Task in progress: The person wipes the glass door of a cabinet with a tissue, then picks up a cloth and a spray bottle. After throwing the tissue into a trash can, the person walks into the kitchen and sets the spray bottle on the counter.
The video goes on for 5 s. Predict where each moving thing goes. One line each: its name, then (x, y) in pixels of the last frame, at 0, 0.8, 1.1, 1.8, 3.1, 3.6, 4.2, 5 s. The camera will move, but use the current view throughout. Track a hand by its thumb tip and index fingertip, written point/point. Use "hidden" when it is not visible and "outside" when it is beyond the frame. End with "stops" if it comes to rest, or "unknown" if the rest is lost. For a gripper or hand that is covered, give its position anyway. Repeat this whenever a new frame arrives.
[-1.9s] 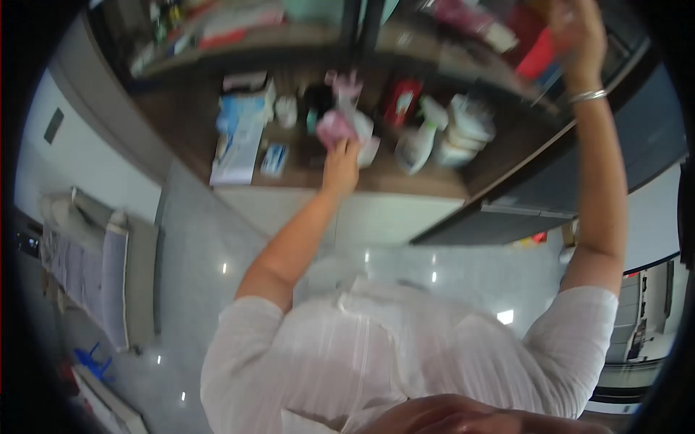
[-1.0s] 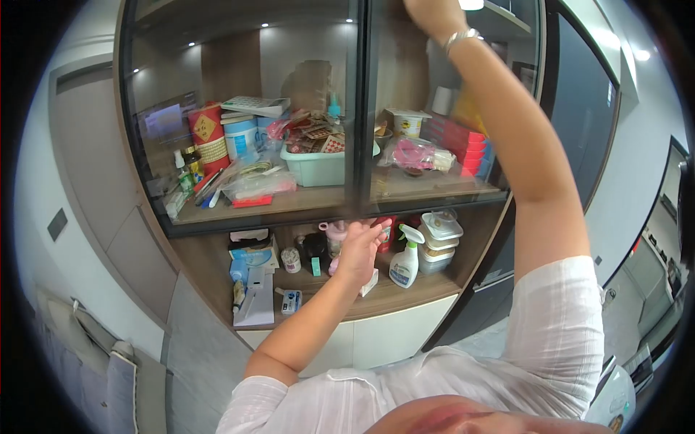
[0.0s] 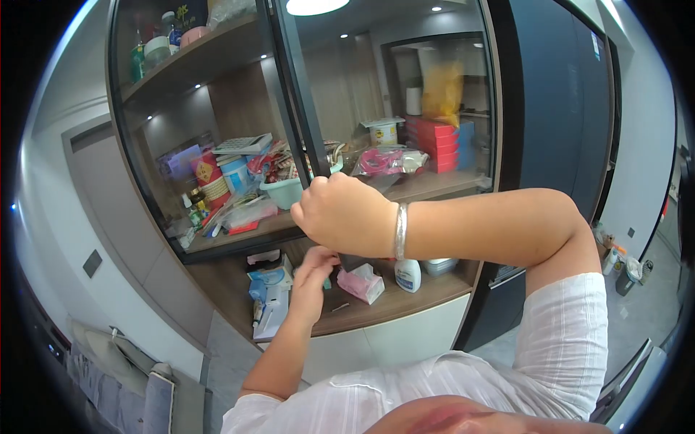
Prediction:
black-framed glass cabinet door: (400, 98) (421, 98) (425, 99) (458, 95) (471, 95) (466, 100) (467, 99) (499, 105)
crumpled white tissue: (294, 217) (317, 208) (319, 74) (409, 95) (396, 42) outside outside (461, 39)
left hand: (329, 263)/(337, 248) (304, 227)/(299, 215) (310, 79)/(302, 58) (411, 99)/(408, 75) (403, 46)/(386, 24) outside outside (463, 50)/(461, 33)
right hand: (319, 221)/(322, 212) (343, 252)/(338, 232) (363, 261)/(366, 249) (411, 278)/(410, 259) (413, 285)/(414, 267) (404, 280)/(407, 266) (405, 280)/(406, 265) (428, 295)/(426, 281)

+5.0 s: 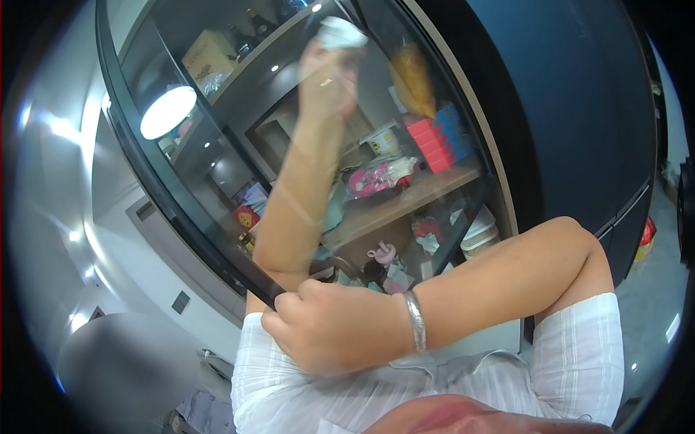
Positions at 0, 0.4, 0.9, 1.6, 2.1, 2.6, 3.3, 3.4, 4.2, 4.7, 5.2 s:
black-framed glass cabinet door: (315, 136) (315, 134) (300, 139) (300, 134) (296, 137) (296, 145) (287, 144) (289, 143) (289, 139) (296, 130) (284, 139)
crumpled white tissue: (341, 35) (309, 83) (206, 228) (232, 202) (260, 166) (224, 148) (201, 136) (198, 133) (235, 170) (265, 198) (259, 182)
left hand: (349, 45)/(340, 27) (309, 89)/(306, 71) (208, 229)/(199, 206) (239, 209)/(233, 188) (248, 209)/(247, 192) (246, 211)/(246, 194) (243, 215)/(241, 197) (245, 215)/(242, 196) (245, 212)/(243, 194) stops
right hand: (315, 342)/(312, 329) (309, 325)/(312, 315) (269, 292)/(260, 280) (247, 210)/(232, 200) (283, 169)/(265, 167) (241, 150)/(230, 152) (185, 63)/(189, 61) (217, 119)/(213, 113) (192, 83)/(193, 80) (287, 212)/(274, 206) (166, 96)/(165, 93)

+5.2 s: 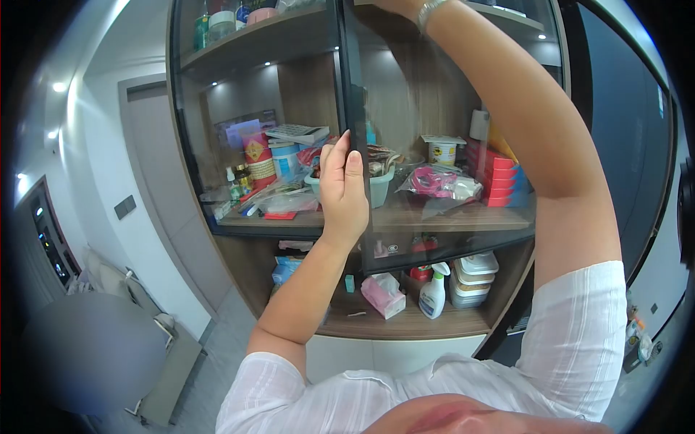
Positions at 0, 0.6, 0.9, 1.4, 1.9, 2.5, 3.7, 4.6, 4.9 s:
black-framed glass cabinet door: (451, 119) (454, 126) (459, 126) (459, 115) (452, 107) (456, 122) (458, 133) (456, 131) (453, 130)
crumpled white tissue: (396, 138) (398, 114) (398, 103) hidden hidden (542, 27) (462, 40) (496, 155) (521, 131)
left hand: (356, 154)/(353, 132) (353, 153)/(354, 130) (353, 151)/(353, 131) (352, 145)/(354, 131) (351, 148)/(348, 128) (354, 145)/(350, 125) (352, 142)/(345, 128) (350, 145)/(344, 131) (345, 143)/(335, 131)
right hand: outside outside (418, 106)/(412, 98) (409, 141)/(406, 136) outside (537, 18)/(540, 29) (488, 34)/(485, 33) (508, 162)/(507, 153) (551, 60)/(551, 61)

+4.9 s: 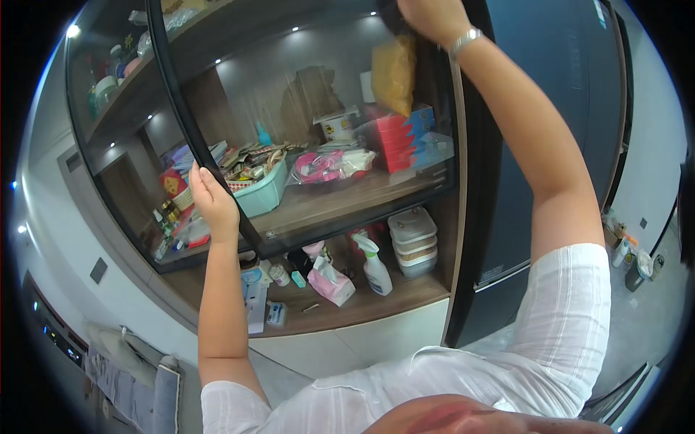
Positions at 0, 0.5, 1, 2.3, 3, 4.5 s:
black-framed glass cabinet door: (315, 109) (319, 102) (314, 94) (289, 117) (133, 273) (601, 108)
crumpled white tissue: (376, 83) (413, 32) hidden (431, 174) outside hidden
left hand: (202, 169)/(197, 159) (202, 170)/(197, 159) (202, 171)/(197, 161) (183, 195)/(180, 172) unknown
right hand: outside (426, 41)/(421, 36) outside (436, 185)/(439, 179) unknown

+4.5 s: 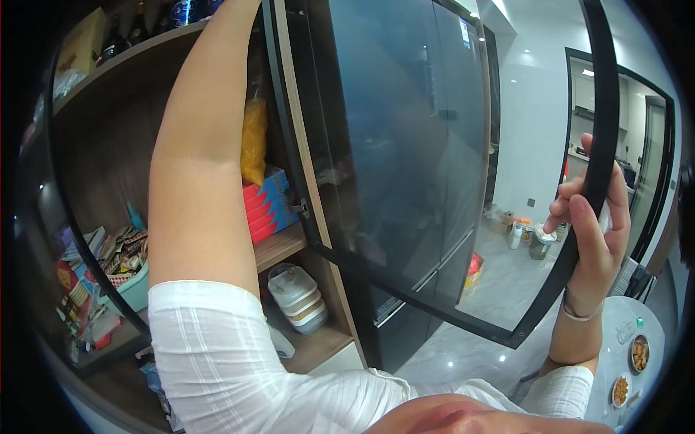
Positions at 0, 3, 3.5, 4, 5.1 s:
black-framed glass cabinet door: (445, 141) (438, 171) (441, 177) (450, 181) (455, 200)
crumpled white tissue: hidden hidden (337, 85) hidden (353, 225)
small white tissue wad: hidden (607, 225) (607, 222) (606, 223) (614, 287)
left hand: outside (280, 2)/(280, 14) (332, 102)/(337, 102) (278, 5)/(278, 10) (356, 240)/(353, 242)
right hand: (573, 197)/(586, 144) (581, 201)/(583, 153) (578, 202)/(578, 153) (578, 204)/(580, 152) (581, 276)/(606, 175)

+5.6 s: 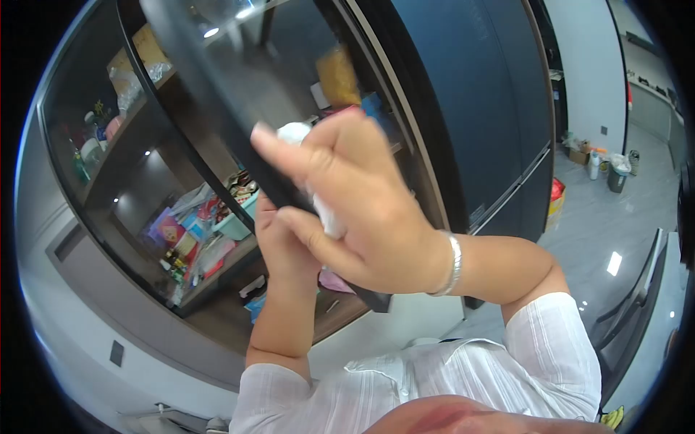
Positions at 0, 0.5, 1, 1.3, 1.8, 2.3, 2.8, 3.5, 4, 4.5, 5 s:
black-framed glass cabinet door: (299, 98) (292, 107) (289, 121) (290, 120) (299, 115) (307, 107) (315, 95) (299, 102) (296, 118) stops
crumpled white tissue: (292, 133) (246, 170) (260, 161) (278, 141) (298, 58) (306, 52) (303, 30) (312, 46) (311, 97) (344, 142) (263, 46)
small white tissue wad: (328, 217) (393, 205) (388, 251) (385, 270) (388, 261) (390, 258) (396, 252) stops
left hand: (287, 182)/(293, 151) (247, 183)/(243, 158) (250, 166)/(255, 150) (269, 150)/(272, 130) (295, 67)/(294, 54) (305, 54)/(307, 50) (307, 41)/(305, 29) (312, 58)/(309, 49) (307, 115)/(303, 101) (318, 132)/(311, 114) (261, 63)/(261, 48)
right hand: (304, 216)/(274, 140) (367, 210)/(367, 201) (376, 317)/(365, 311) (360, 251)/(335, 258) (364, 244)/(356, 260) (366, 244)/(366, 260) (372, 239)/(376, 257) (372, 243)/(379, 263) stops

